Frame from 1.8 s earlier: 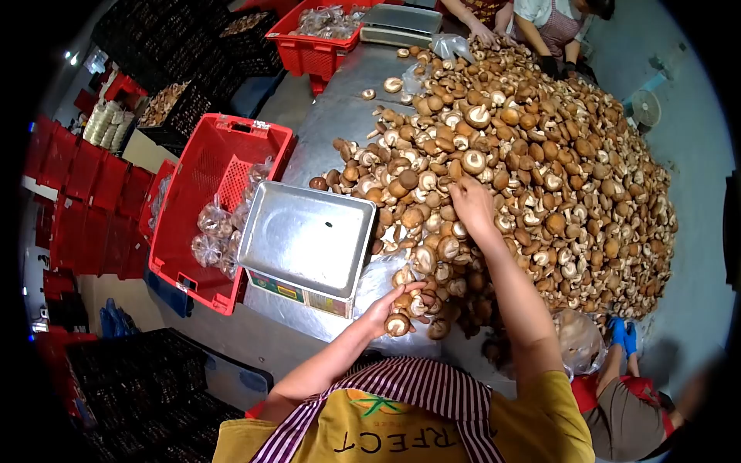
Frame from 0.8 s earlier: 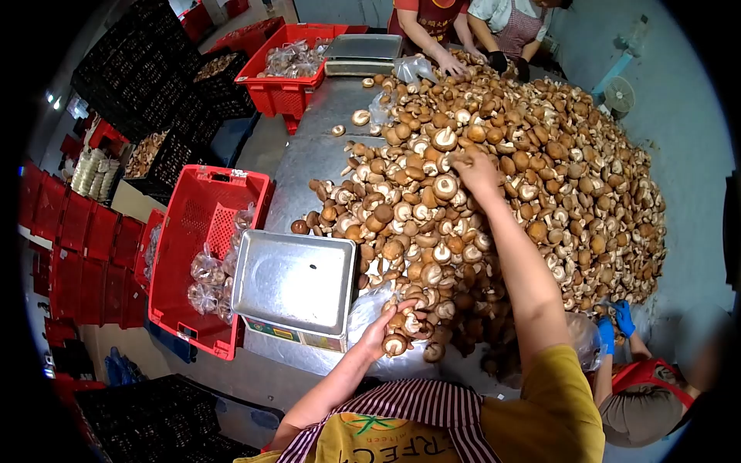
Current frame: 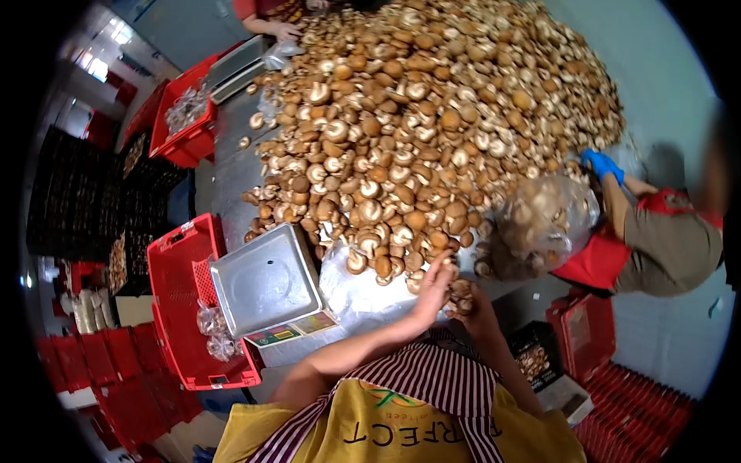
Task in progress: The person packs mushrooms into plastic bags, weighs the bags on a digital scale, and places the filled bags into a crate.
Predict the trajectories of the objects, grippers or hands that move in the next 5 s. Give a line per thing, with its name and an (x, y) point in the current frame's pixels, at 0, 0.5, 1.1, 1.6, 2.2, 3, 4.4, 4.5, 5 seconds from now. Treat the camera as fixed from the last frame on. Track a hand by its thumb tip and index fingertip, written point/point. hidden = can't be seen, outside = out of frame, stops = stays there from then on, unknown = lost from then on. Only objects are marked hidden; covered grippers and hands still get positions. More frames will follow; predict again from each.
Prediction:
handful of shiitake mushrooms: (455, 292) (531, 400) hidden hidden hidden hidden hidden hidden hidden
handful of shiitake mushrooms: hidden hidden hidden hidden (392, 278) (404, 264) (397, 266) (397, 261) (395, 268)
brown shiitake mushroom: hidden hidden hidden hidden hidden hidden (420, 116) (405, 169) (393, 267)
left hand: (450, 267)/(451, 255) (534, 394)/(539, 386) (440, 308)/(446, 302) (392, 276)/(408, 274) (388, 264)/(393, 258) (398, 246)/(409, 244) (388, 240)/(403, 237) (382, 230)/(406, 228) (388, 248)/(403, 244)
right hand: (473, 287)/(459, 284) (551, 424)/(546, 422) (463, 214)/(467, 205) (413, 225)/(411, 222) (419, 113)/(421, 91) (392, 137)/(396, 113) (436, 114)/(432, 112) (422, 163)/(417, 163) (367, 145)/(372, 116)

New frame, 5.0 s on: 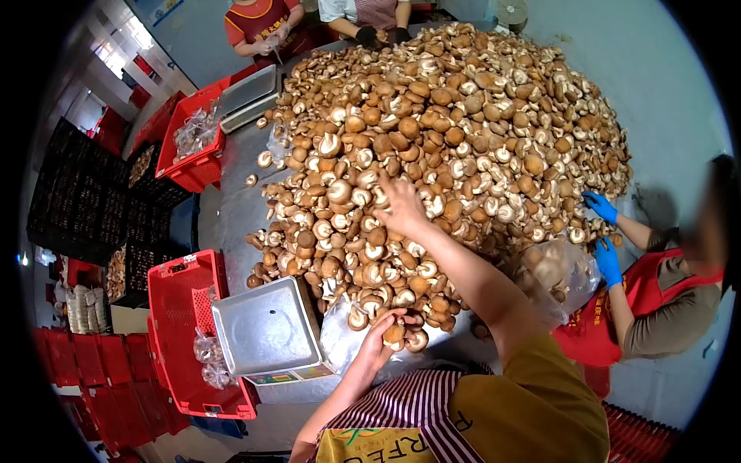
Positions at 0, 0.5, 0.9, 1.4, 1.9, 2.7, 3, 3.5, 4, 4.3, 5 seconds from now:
handful of shiitake mushrooms: (396, 335) (399, 339) (399, 343) (410, 340) (410, 341) (403, 348) (402, 350) (401, 349) (402, 343) (412, 334) (404, 340)
brown shiitake mushroom: (394, 333) (397, 337) (397, 343) (408, 341) (407, 342) (399, 350) (398, 353) (396, 353) (398, 346) (409, 336) (398, 343)
left hand: (390, 316)/(406, 311) (396, 319)/(410, 316) (394, 325)/(408, 323) (411, 320)/(422, 308) (411, 321)/(425, 313) (404, 328)/(416, 321) (403, 330)/(414, 321) (400, 329)/(412, 319) (404, 322)/(415, 313) (418, 312)/(428, 301) (405, 320)/(416, 310)
right hand: (376, 209)/(383, 178) (449, 202)/(457, 181) (473, 248)/(470, 236) (494, 161)/(487, 159) (479, 177)/(483, 163) (508, 201)/(507, 197) (488, 215)/(492, 210) (503, 167)/(508, 160) (494, 164)/(504, 164) (487, 183)/(490, 177) (543, 180)/(541, 175)

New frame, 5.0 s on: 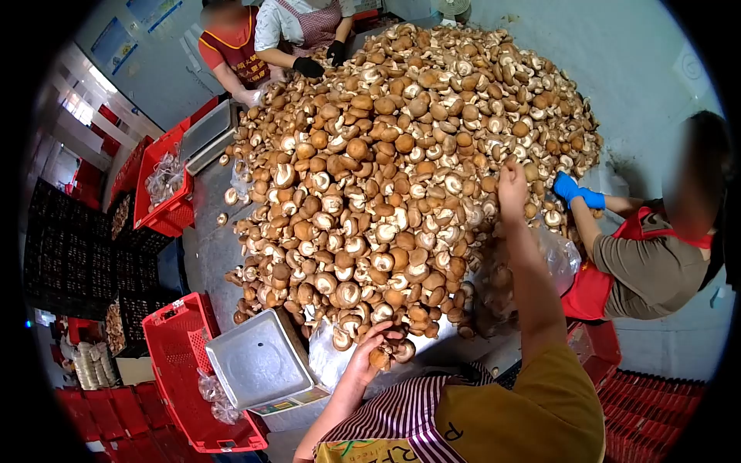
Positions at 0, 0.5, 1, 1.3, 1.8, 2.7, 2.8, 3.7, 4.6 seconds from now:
handful of shiitake mushrooms: (384, 355) (386, 356) (388, 351) (396, 356) (399, 362) (402, 368) (396, 363) (395, 365) (393, 392)
brown shiitake mushroom: (379, 359) (380, 360) (382, 354) (396, 358) (399, 363) (404, 371) (398, 370) (396, 370) (395, 395)
left hand: (381, 336)/(391, 324) (382, 337)/(393, 324) (385, 331)/(396, 317) (398, 333)/(412, 322) (401, 346)/(416, 347) (395, 347)/(416, 343) (387, 347)/(413, 341) (381, 348)/(408, 340) (380, 377)/(403, 366)
right hand: (502, 170)/(500, 165) (527, 160)/(517, 162) (499, 171)/(500, 159) (477, 231)/(477, 222) (418, 361)/(403, 334) (496, 166)/(499, 157) (509, 176)/(505, 167) (481, 207)/(474, 204) (439, 204)/(440, 199)

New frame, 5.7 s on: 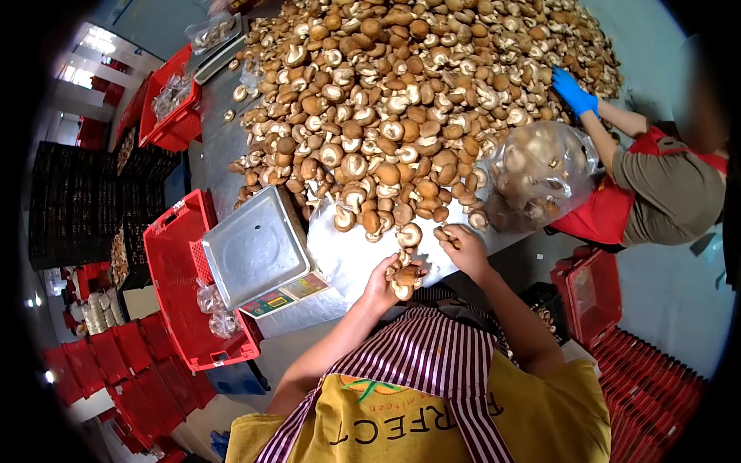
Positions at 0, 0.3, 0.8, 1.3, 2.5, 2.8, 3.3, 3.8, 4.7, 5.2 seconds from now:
handful of shiitake mushrooms: (404, 275) (471, 289) hidden hidden hidden hidden hidden hidden hidden hidden
brown shiitake mushroom: (408, 275) (477, 289) hidden hidden hidden hidden hidden hidden hidden hidden
stack of clear plastic bags: (346, 255) (346, 255) (346, 255) (346, 255) (376, 264) (369, 266) (368, 255) (356, 225) (372, 251) (368, 224)
left hand: (396, 253)/(413, 251) (478, 271)/(481, 277) (525, 332)/(522, 318) (364, 283)/(366, 275) (335, 234)/(316, 204) (347, 235)/(322, 209) (345, 239)/(323, 212) (312, 200)/(313, 185) (389, 314)/(385, 277) (379, 240)/(375, 225)
right hand: (445, 243)/(448, 225) (489, 282)/(488, 270) (570, 347)/(572, 342) (379, 273)/(384, 266) (370, 284)/(379, 276) (360, 255)/(371, 244) (339, 230)/(336, 217) (376, 252)/(372, 236) (428, 261)/(408, 261) (391, 206)/(388, 206)

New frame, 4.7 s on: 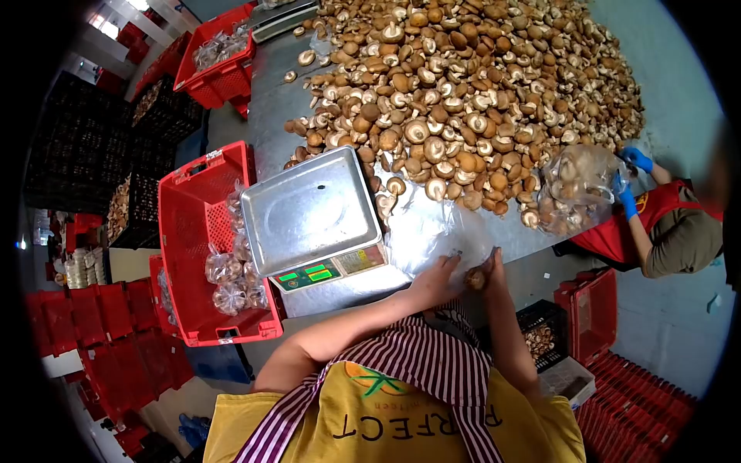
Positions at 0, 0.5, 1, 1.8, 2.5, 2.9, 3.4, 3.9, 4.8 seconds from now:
stack of clear plastic bags: (431, 235) (426, 208) (430, 148) (442, 221) (422, 231) (410, 258) (424, 220) (418, 225) (427, 221)
left hand: (457, 292)/(456, 255) (449, 222)/(446, 207) (448, 152)/(441, 140) (510, 246)/(491, 219) (427, 257)/(411, 234) (423, 278)/(413, 264) (419, 215)/(417, 217) (417, 256)/(412, 243) (400, 287)/(403, 276)
right hand: (493, 246)/(471, 246) (466, 190)/(458, 192) (453, 119)/(450, 120) (490, 191)/(479, 198) (442, 227)/(444, 198) (436, 268)/(435, 242) (443, 205)/(442, 188) (445, 213)/(442, 189) (405, 239)/(410, 235)

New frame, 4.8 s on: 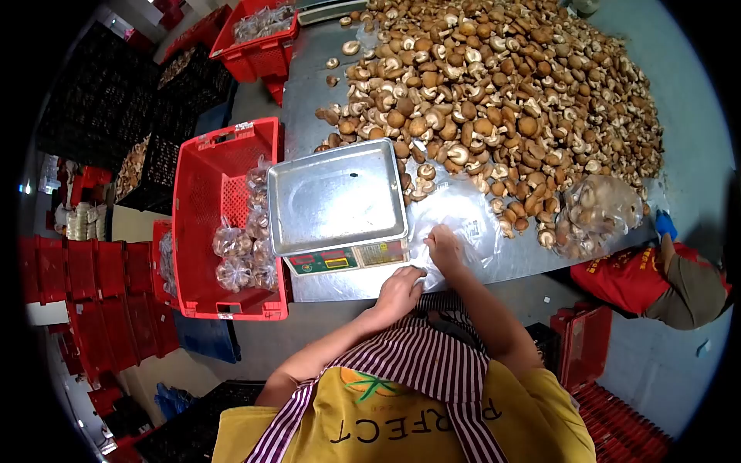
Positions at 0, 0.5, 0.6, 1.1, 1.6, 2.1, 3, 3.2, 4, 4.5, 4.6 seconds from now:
clear plastic bag: (454, 231) (463, 221) (470, 220) (500, 236) (535, 235) (560, 247) (547, 255) (546, 267) (530, 279) (539, 205) (538, 197)
left hand: (419, 285)/(423, 275) (456, 251)/(449, 242) (461, 246)/(455, 241) (504, 240)/(498, 238) (486, 230)/(483, 216) (555, 263)/(558, 224) (547, 248)/(548, 245) (507, 264)/(511, 258) (499, 252)/(509, 254) (514, 164)/(515, 178) (510, 155)/(509, 168)
right hand: (427, 239)/(432, 237) (463, 243)/(466, 243) (469, 247)/(472, 245) (514, 239)/(513, 239) (583, 234)/(578, 232) (566, 259)/(559, 257) (558, 261)/(564, 246) (582, 271)/(582, 259) (562, 283)/(553, 278) (573, 184)/(560, 180) (573, 184)/(559, 181)

